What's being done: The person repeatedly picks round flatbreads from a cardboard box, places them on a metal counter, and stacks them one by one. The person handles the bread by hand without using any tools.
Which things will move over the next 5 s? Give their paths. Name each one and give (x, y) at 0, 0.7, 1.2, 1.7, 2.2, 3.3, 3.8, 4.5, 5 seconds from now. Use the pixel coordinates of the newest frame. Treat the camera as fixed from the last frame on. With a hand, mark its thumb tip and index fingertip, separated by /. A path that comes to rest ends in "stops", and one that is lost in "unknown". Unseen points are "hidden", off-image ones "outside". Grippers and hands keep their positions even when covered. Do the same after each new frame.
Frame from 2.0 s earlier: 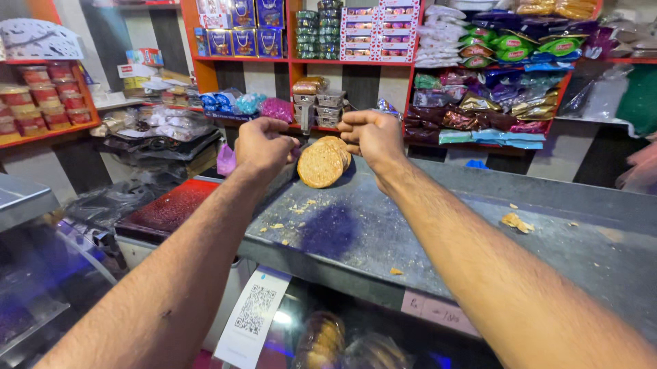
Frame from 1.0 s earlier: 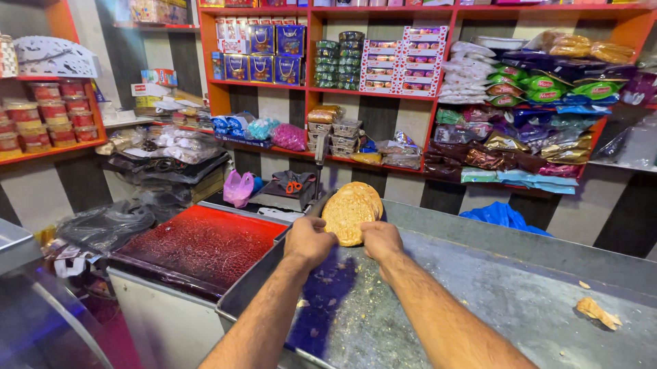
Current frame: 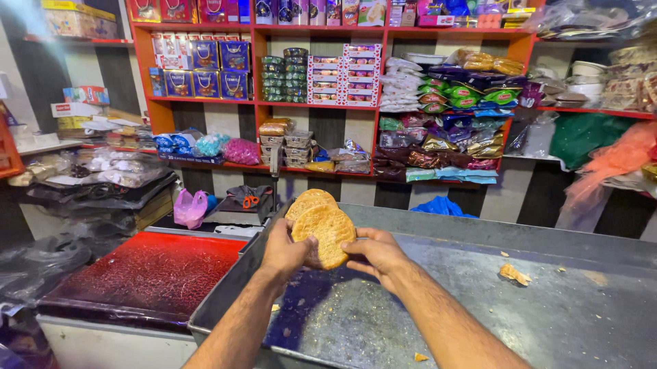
round sesame flatbread: (323, 237) (322, 244) (331, 247) (325, 242) (323, 242) outside outside hidden hidden
left hand: (318, 242)/(303, 232) (320, 245)/(306, 235) (320, 247)/(311, 232) (312, 243)/(303, 231) (312, 245)/(300, 236) outside outside unknown
right hand: (340, 245)/(348, 234) (333, 247)/(344, 228) (340, 240)/(348, 223) (342, 245)/(350, 230) (340, 243)/(346, 228) (10, 360)/(18, 318) outside unknown

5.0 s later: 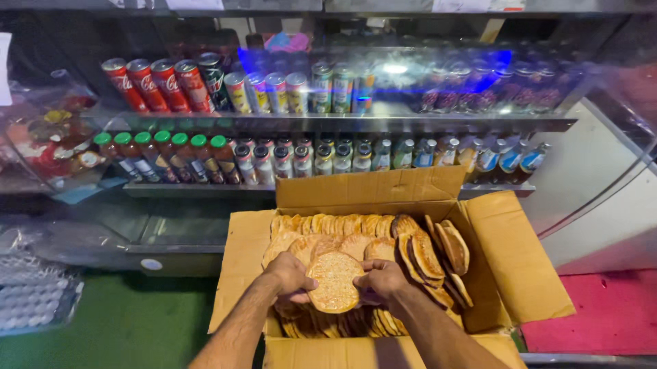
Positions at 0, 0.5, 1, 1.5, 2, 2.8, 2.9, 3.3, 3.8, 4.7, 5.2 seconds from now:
round sesame flatbread: (334, 282) (314, 304) (307, 312) (315, 321) (321, 322) hidden hidden hidden hidden hidden hidden
left hand: (316, 286)/(295, 278) (293, 309)/(287, 304) (277, 302)/(272, 297) (282, 301)/(281, 296) (331, 287)/(333, 282) (485, 201)/(486, 195) (532, 183)/(532, 177) outside outside outside outside
right hand: (356, 281)/(357, 270) (333, 311)/(344, 303) (321, 323)/(328, 316) (338, 309)/(340, 310) (363, 297)/(363, 290) (533, 214)/(526, 201) (595, 194)/(586, 179) outside outside outside outside

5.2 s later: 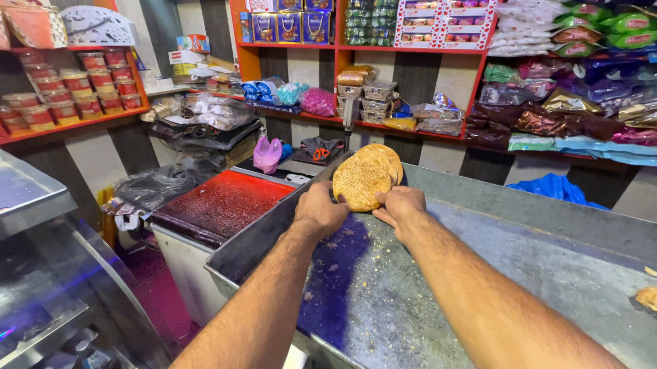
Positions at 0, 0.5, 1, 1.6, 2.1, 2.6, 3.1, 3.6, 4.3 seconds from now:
round sesame flatbread: (361, 183) (371, 198) (365, 216) (363, 208) (354, 200) (316, 191) (159, 195) outside outside
left hand: (346, 197)/(335, 184) (354, 201)/(342, 175) (365, 220)/(363, 187) (358, 206)/(353, 176) (345, 206)/(338, 181) (307, 201)/(296, 173) (118, 223)/(108, 187) outside unknown
right hand: (375, 192)/(386, 189) (392, 207)/(394, 202) (375, 224)/(388, 207) (377, 209)/(387, 199) (371, 206)/(385, 187) (326, 197)/(341, 177) (167, 203)/(186, 169) outside outside

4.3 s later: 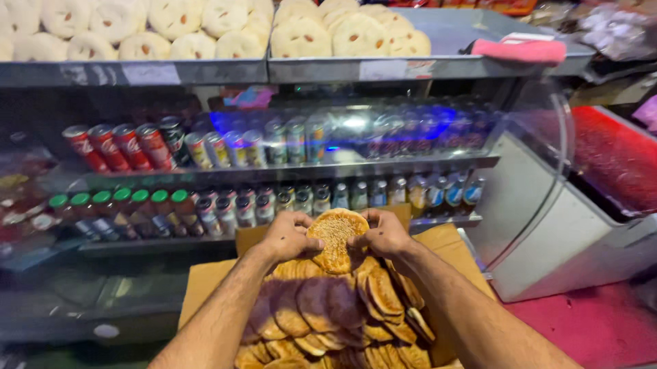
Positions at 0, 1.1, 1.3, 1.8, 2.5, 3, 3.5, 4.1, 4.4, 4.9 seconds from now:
round sesame flatbread: (338, 240) (290, 363) (290, 365) outside outside outside hidden hidden hidden hidden
left hand: (323, 246)/(318, 230) outside/(270, 365) outside/(267, 367) (255, 367)/outside (258, 346)/(256, 343) (326, 261)/(324, 250) (533, 168)/(530, 157) outside outside outside
right hand: (348, 245)/(351, 227) (301, 363)/(300, 351) (308, 362)/(306, 352) (306, 362)/(304, 355) (314, 340)/(314, 338) (381, 250)/(380, 250) outside outside outside outside

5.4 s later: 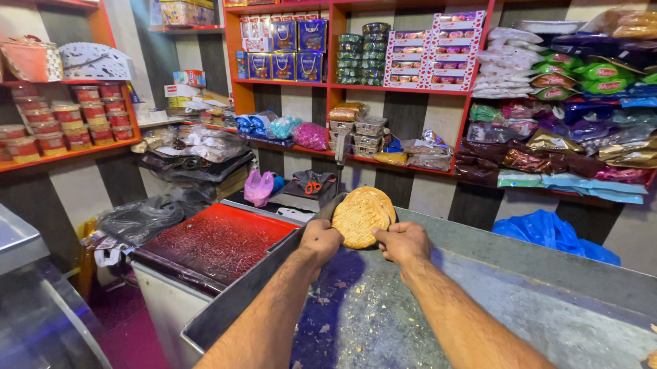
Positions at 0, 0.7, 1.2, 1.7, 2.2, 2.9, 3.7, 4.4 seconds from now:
round sesame flatbread: (360, 220) (378, 236) (394, 239) (390, 249) (307, 246) outside hidden hidden
left hand: (343, 240)/(340, 233) (367, 234)/(354, 214) (386, 238)/(368, 221) (377, 246)/(364, 226) (296, 244)/(285, 221) outside unknown
right hand: (375, 231)/(389, 231) (395, 236)/(399, 230) (403, 241)/(412, 230) (401, 251)/(410, 236) (321, 248)/(335, 228) outside unknown

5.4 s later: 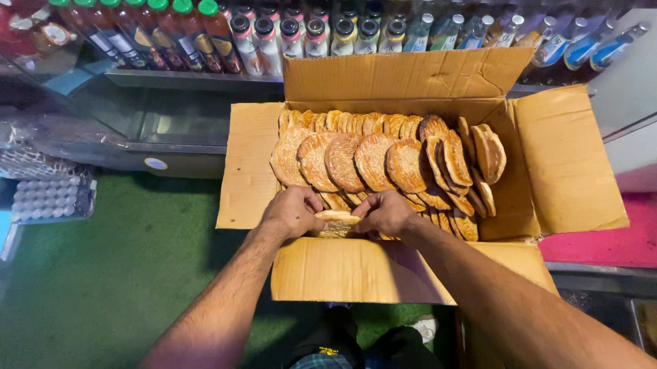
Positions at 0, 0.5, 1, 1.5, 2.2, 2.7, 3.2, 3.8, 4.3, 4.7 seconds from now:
left hand: (325, 228)/(321, 212) (327, 224)/(330, 211) (330, 228)/(327, 211) (411, 167)/(399, 147) outside unknown
right hand: (355, 235)/(354, 221) (355, 231)/(357, 218) (368, 229)/(367, 214) (444, 178)/(440, 166) outside unknown

